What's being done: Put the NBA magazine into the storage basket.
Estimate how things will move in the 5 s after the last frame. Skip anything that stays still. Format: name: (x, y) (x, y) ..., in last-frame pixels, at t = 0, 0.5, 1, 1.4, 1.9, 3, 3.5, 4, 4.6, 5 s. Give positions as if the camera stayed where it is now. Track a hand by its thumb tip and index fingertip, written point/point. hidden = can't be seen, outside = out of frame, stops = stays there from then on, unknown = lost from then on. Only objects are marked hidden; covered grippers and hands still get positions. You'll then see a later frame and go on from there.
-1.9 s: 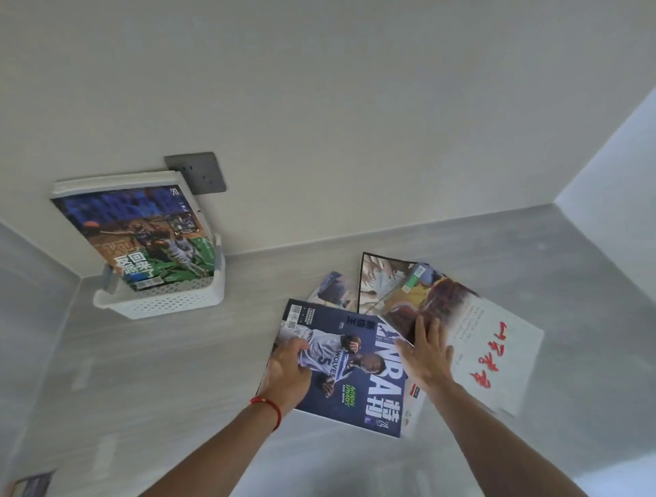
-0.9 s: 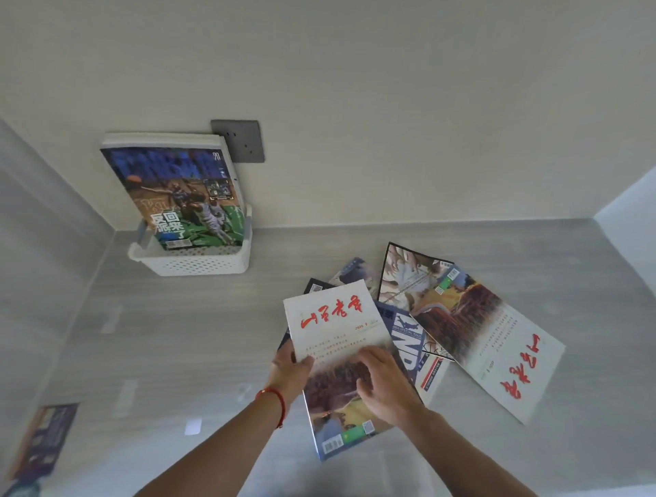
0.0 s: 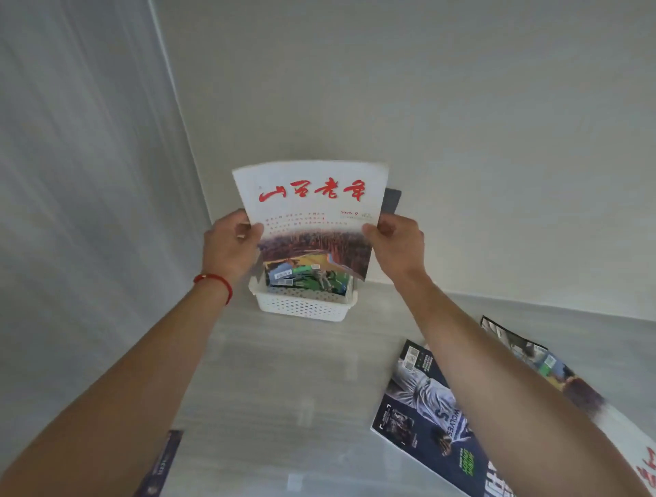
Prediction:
white magazine with red calligraphy title: (313, 220) (304, 238) (309, 242) (310, 244) (310, 244) (310, 244) (310, 244) hidden hidden hidden
white magazine with red calligraphy title: (600, 415) (600, 415) (600, 415) (600, 415) (588, 432) (415, 444) (362, 387) (318, 227) (310, 248) (316, 240)
dark blue NBA magazine: (430, 420) (430, 420) (430, 420) (430, 420) (412, 419) (419, 411) stops
left hand: (259, 226)/(262, 221) (260, 241)/(263, 239) (267, 256)/(258, 240) (307, 318)/(313, 300) (432, 398)/(432, 369) (377, 436)/(359, 404) (328, 373)/(331, 356) (260, 220)/(267, 219) (262, 242)/(263, 238) (273, 278)/(272, 260)
right hand: (369, 227)/(369, 236) (355, 242)/(348, 247) (348, 272)/(349, 253) (440, 354)/(430, 337) (507, 419)/(534, 399) (453, 446)/(464, 423) (404, 400)/(406, 400) (373, 237)/(371, 247) (356, 259)/(350, 247) (392, 309)/(381, 293)

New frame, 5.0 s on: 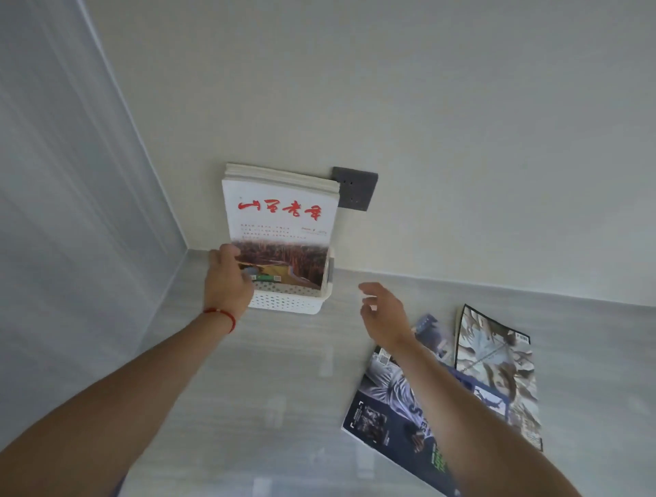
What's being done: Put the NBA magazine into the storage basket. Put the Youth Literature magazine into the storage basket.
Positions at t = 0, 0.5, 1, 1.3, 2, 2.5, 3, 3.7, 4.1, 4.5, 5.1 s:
dark blue NBA magazine: (405, 415) (429, 421) (423, 450) (407, 462) (320, 396) (265, 311) (275, 215) (275, 236) (282, 237) stops
black-bordered Youth Literature magazine: (499, 369) (499, 369) (499, 369) (499, 369) (499, 369) (499, 369) (499, 369) (499, 369) (499, 369) (502, 374) (419, 428)
left hand: (239, 275)/(238, 255) (387, 400)/(396, 370) (414, 418)/(402, 371) (379, 403)/(373, 401) (259, 386)/(265, 384) (209, 323)/(212, 316) (223, 233)/(223, 230) (229, 248)/(225, 243) (226, 262)/(222, 248) (334, 380)/(343, 354) (390, 418)/(392, 376)
right hand: (369, 306)/(359, 288) (438, 432)/(464, 397) (456, 478)/(441, 401) (440, 473)/(452, 412) (377, 409)/(375, 393) (330, 333)/(320, 326) (341, 231)/(336, 238) (337, 253)/(324, 257) (347, 289)/(341, 274) (443, 383)/(486, 371) (463, 464)/(430, 430)

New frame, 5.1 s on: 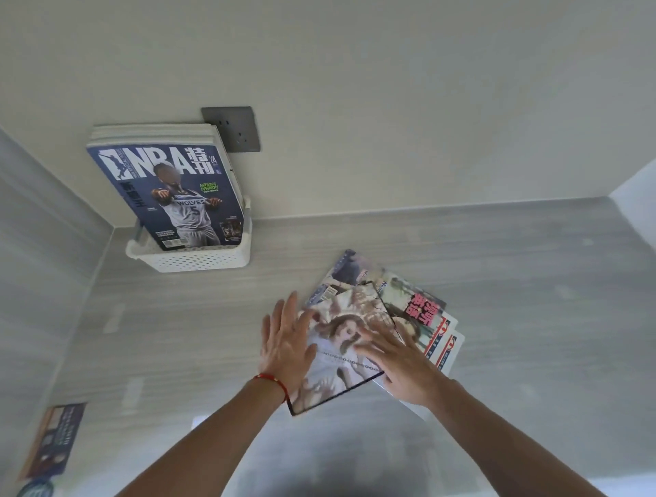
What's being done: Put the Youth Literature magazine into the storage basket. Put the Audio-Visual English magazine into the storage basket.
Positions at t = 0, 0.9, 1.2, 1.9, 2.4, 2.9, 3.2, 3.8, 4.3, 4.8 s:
black-bordered Youth Literature magazine: (336, 346) (244, 312) (188, 275) (167, 202) (177, 207) (171, 206) (171, 206) (171, 206) (171, 206) hidden
Audio-Visual English magazine with pink title: (395, 297) (395, 297) (395, 297) (395, 297) (395, 297) (385, 309) (352, 319) (327, 353) (276, 325) (160, 202)
left hand: (312, 343)/(311, 306) (222, 334)/(219, 312) (145, 276)/(145, 260) (131, 212)/(136, 209) (145, 209)/(141, 220) (205, 308)/(207, 288) (272, 337)/(278, 323) (296, 344)/(284, 326) (227, 326)/(230, 318) (111, 244)/(105, 244)
right hand: (387, 370)/(354, 347) (286, 327)/(277, 325) (240, 296)/(230, 284) (217, 204)/(216, 215) (224, 219)/(215, 221) (337, 305)/(358, 276) (323, 344)/(323, 304) (345, 379)/(357, 321) (320, 324)/(321, 322) (213, 208)/(212, 210)

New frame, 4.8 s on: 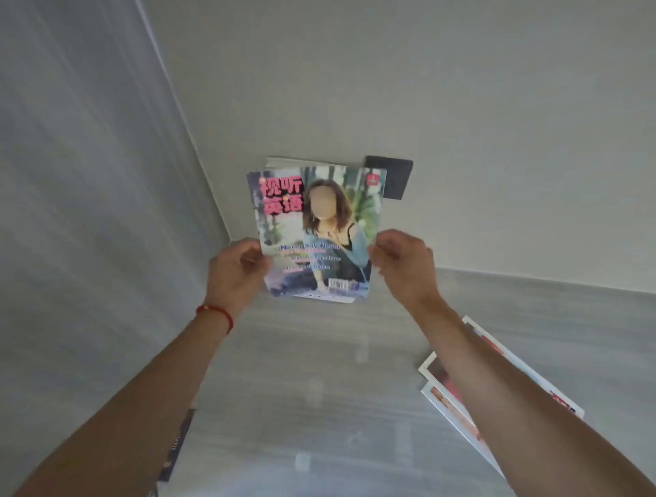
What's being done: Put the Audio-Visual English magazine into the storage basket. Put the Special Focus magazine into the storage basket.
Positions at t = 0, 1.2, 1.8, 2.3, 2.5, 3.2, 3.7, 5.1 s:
Special Focus magazine with blue and red cover: (502, 364) (502, 364) (498, 394) (486, 442) (480, 447) (359, 301) (303, 217) (303, 234)
Special Focus magazine with pink-orange cover: (456, 415) (456, 415) (456, 415) (456, 415) (456, 415) (456, 415) (456, 415) (510, 413)
left hand: (266, 262)/(266, 263) (265, 255)/(273, 245) (410, 399)/(411, 371) (479, 430)/(411, 401) (425, 406)/(423, 405) (306, 301)/(308, 299) (262, 219)/(264, 229) (395, 399)/(403, 369)
right hand: (373, 249)/(371, 250) (371, 277)/(362, 266) (444, 416)/(476, 377) (475, 447)/(481, 412) (480, 452)/(502, 412) (398, 291)/(395, 292) (352, 221)/(342, 220) (467, 423)/(510, 391)

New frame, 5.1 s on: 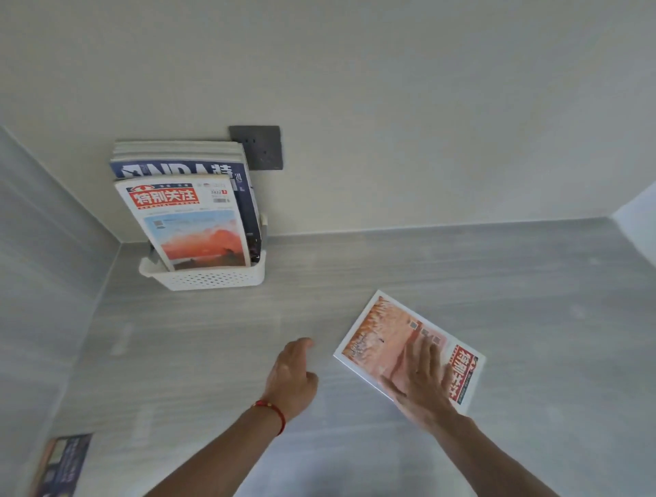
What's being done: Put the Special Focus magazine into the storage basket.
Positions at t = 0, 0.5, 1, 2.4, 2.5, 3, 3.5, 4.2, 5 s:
dark blue NBA magazine: (190, 169) (190, 169) (190, 169) (190, 169) (190, 169) (190, 169) (190, 169) (179, 193) (83, 353)
Special Focus magazine with pink-orange cover: (408, 359) (377, 379) (366, 387) (187, 229) (190, 230) (202, 226) (202, 226) (204, 252) (148, 390)
white perforated storage basket: (207, 277) (207, 277) (207, 277) (207, 277) (207, 277) (207, 277) (212, 279) (214, 304) (196, 429)
left hand: (304, 372)/(312, 340) (338, 373)/(330, 341) (332, 356)/(340, 356) (143, 234)/(148, 234) (149, 235)/(152, 234) (164, 258)/(153, 238) (181, 249)/(168, 215) (183, 272)/(159, 244) (139, 437)/(85, 430)
right hand: (379, 375)/(416, 337) (395, 407)/(376, 345) (400, 389)/(415, 345) (236, 218)/(229, 222) (236, 221)/(230, 225) (244, 245)/(270, 223) (235, 233)/(260, 212) (231, 252)/(254, 232) (177, 371)/(186, 325)

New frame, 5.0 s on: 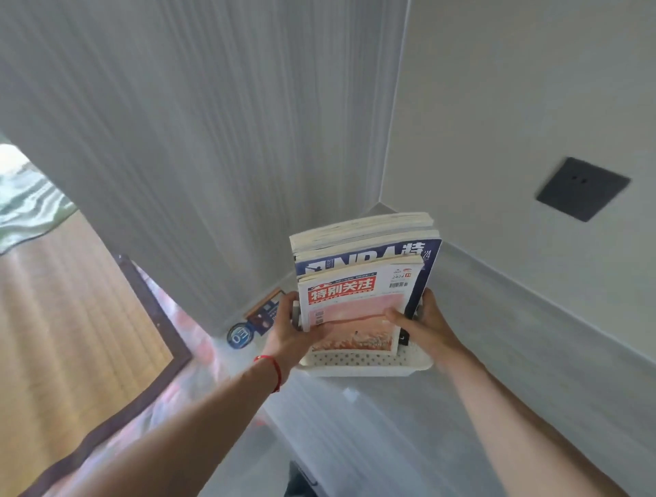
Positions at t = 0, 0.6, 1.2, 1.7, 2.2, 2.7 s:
dark blue NBA magazine: (369, 254) (240, 259) (234, 247) stops
Special Focus magazine with pink-orange cover: (356, 307) (257, 310) (254, 304) (253, 299) stops
white perforated storage basket: (361, 361) (289, 359) (282, 352) (276, 341) stops
left hand: (331, 331)/(310, 299) (248, 346)/(207, 333) (222, 356)/(229, 341) (191, 335)/(220, 323) (202, 330)/(220, 325) (194, 339)/(177, 328)
right hand: (382, 312)/(401, 286) (280, 303)/(293, 269) (308, 285)/(309, 289) (306, 274)/(304, 276) (303, 272)/(305, 270) (293, 284)/(294, 245)

